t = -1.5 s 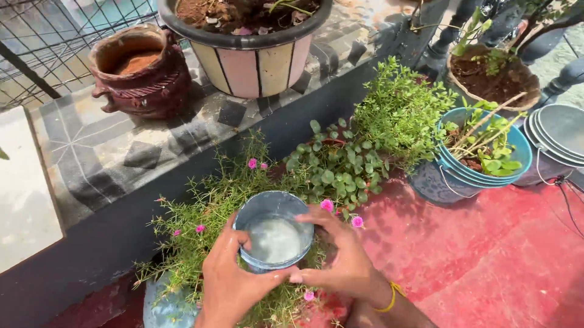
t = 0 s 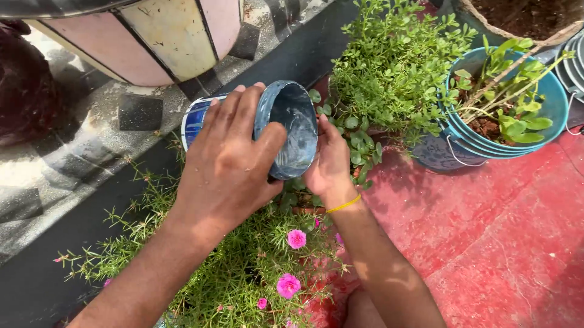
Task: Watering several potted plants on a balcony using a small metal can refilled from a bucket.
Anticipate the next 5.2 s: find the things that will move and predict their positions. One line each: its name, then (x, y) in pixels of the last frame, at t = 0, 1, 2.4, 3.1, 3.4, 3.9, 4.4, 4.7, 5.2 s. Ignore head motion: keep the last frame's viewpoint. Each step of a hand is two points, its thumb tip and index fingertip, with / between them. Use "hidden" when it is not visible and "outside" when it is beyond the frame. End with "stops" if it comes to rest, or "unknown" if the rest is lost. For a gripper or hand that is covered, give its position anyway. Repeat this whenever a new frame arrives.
small blue paint can: (251, 129) (238, 107) (249, 128) (339, 148) (379, 187) (356, 189) (337, 170) (327, 160) (378, 201)
left hand: (276, 177)/(271, 134) (267, 155)/(267, 109) (279, 154)/(289, 127) (340, 190)/(306, 120) (330, 167)/(339, 161) (316, 168)/(342, 165) (300, 150)/(321, 140) (294, 146)/(305, 135) (333, 160)/(349, 154)
right hand: (323, 116)/(306, 114) (320, 102)/(305, 101) (316, 131)/(302, 119) (349, 198)/(371, 168) (388, 235)/(406, 194) (366, 234)/(384, 194) (331, 203)/(348, 164) (319, 191)/(343, 153) (380, 229)/(399, 189)

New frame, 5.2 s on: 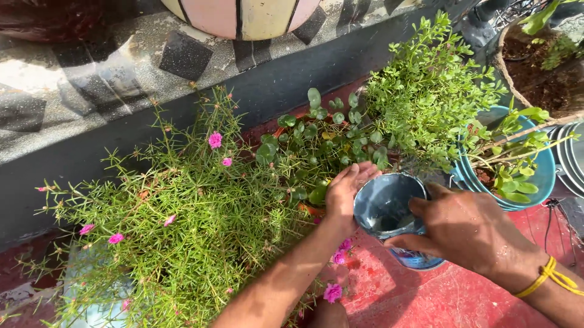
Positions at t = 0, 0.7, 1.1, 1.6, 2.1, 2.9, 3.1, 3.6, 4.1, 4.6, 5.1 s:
small blue paint can: (398, 217) (372, 186) (357, 147) (316, 90) (318, 73) (341, 135) (348, 160) (381, 180) (348, 183) (217, 249) (261, 250)
left hand: (352, 164)/(367, 163) (317, 149)/(333, 144) (367, 185)/(344, 124) (346, 126)/(364, 111) (353, 133)/(365, 120) (344, 176)/(335, 114) (357, 193)/(327, 131) (303, 153)/(328, 154) (284, 156)/(311, 151) (153, 202)/(185, 202) (182, 219)/(196, 241)
right hand: (396, 244)/(419, 211) (371, 205)/(402, 183) (366, 174)/(384, 160) (358, 109)/(337, 98) (351, 112)/(333, 98) (363, 171)/(385, 126) (331, 209)/(405, 129) (360, 221)/(372, 146) (346, 232)/(302, 165) (251, 298)/(111, 282) (289, 306)/(172, 263)

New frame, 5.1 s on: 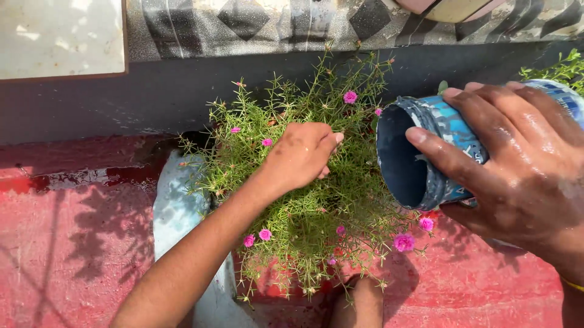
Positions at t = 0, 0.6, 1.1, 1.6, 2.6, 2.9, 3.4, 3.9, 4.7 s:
small blue paint can: (470, 146) (368, 146) (301, 192) (153, 212) hidden hidden hidden hidden hidden
left hand: (344, 133)/(339, 157) (338, 185)/(330, 122) (283, 211)/(287, 161) (139, 248)/(138, 186) unknown
right hand: (444, 209)/(412, 130) (366, 198)/(381, 101) (326, 200)/(349, 158) (166, 243)/(197, 217) unknown

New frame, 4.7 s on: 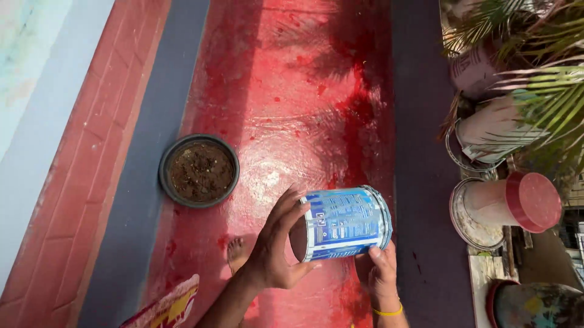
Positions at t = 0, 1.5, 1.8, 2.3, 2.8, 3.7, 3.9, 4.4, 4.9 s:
small blue paint can: (341, 223) outside outside outside outside outside outside outside outside
left hand: (314, 258)/(300, 196) outside outside outside outside outside outside outside outside
right hand: (371, 247)/(360, 224) outside outside outside outside outside outside outside outside

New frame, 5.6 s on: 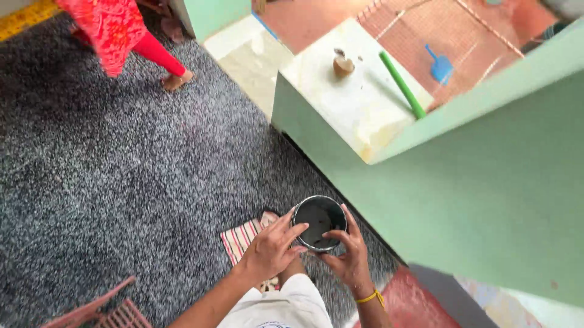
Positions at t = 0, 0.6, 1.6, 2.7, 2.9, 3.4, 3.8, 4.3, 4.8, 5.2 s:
small blue paint can: (318, 224) (293, 69) outside outside outside outside outside outside outside outside
left hand: (303, 252)/(305, 223) (281, 93)/(274, 68) (201, 34)/(194, 43) outside outside outside outside outside outside outside
right hand: (313, 251)/(326, 232) (295, 92)/(301, 75) outside outside outside outside outside outside outside outside

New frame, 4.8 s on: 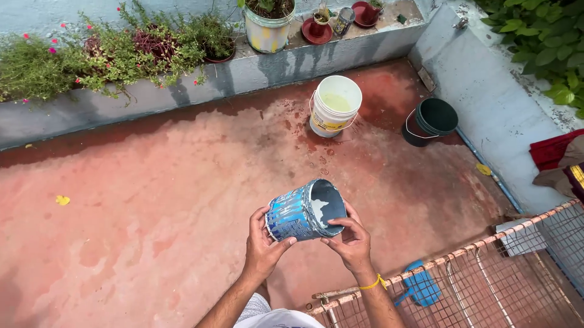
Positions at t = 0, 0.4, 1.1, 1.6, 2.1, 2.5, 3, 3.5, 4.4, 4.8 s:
small blue paint can: (306, 212) (313, 127) (346, 62) (347, 62) (340, 83) (336, 100) (333, 109) stops
left hand: (294, 238)/(268, 206) (300, 144)/(286, 125) (341, 66)/(332, 58) (343, 63)/(341, 59) (337, 86)/(334, 85) (334, 100)/(331, 101) (334, 105)/(330, 107) (330, 114)/(329, 116) (330, 111)/(330, 107) (332, 115)/(326, 108)
right hand: (322, 240)/(330, 221) (319, 147)/(327, 134) (346, 71)/(353, 67) (346, 67)/(350, 66) (339, 85)/(343, 84) (337, 101)/(340, 99) (335, 108)/(346, 108) (334, 109)/(339, 102) (333, 115)/(338, 115) (333, 114)/(337, 114)

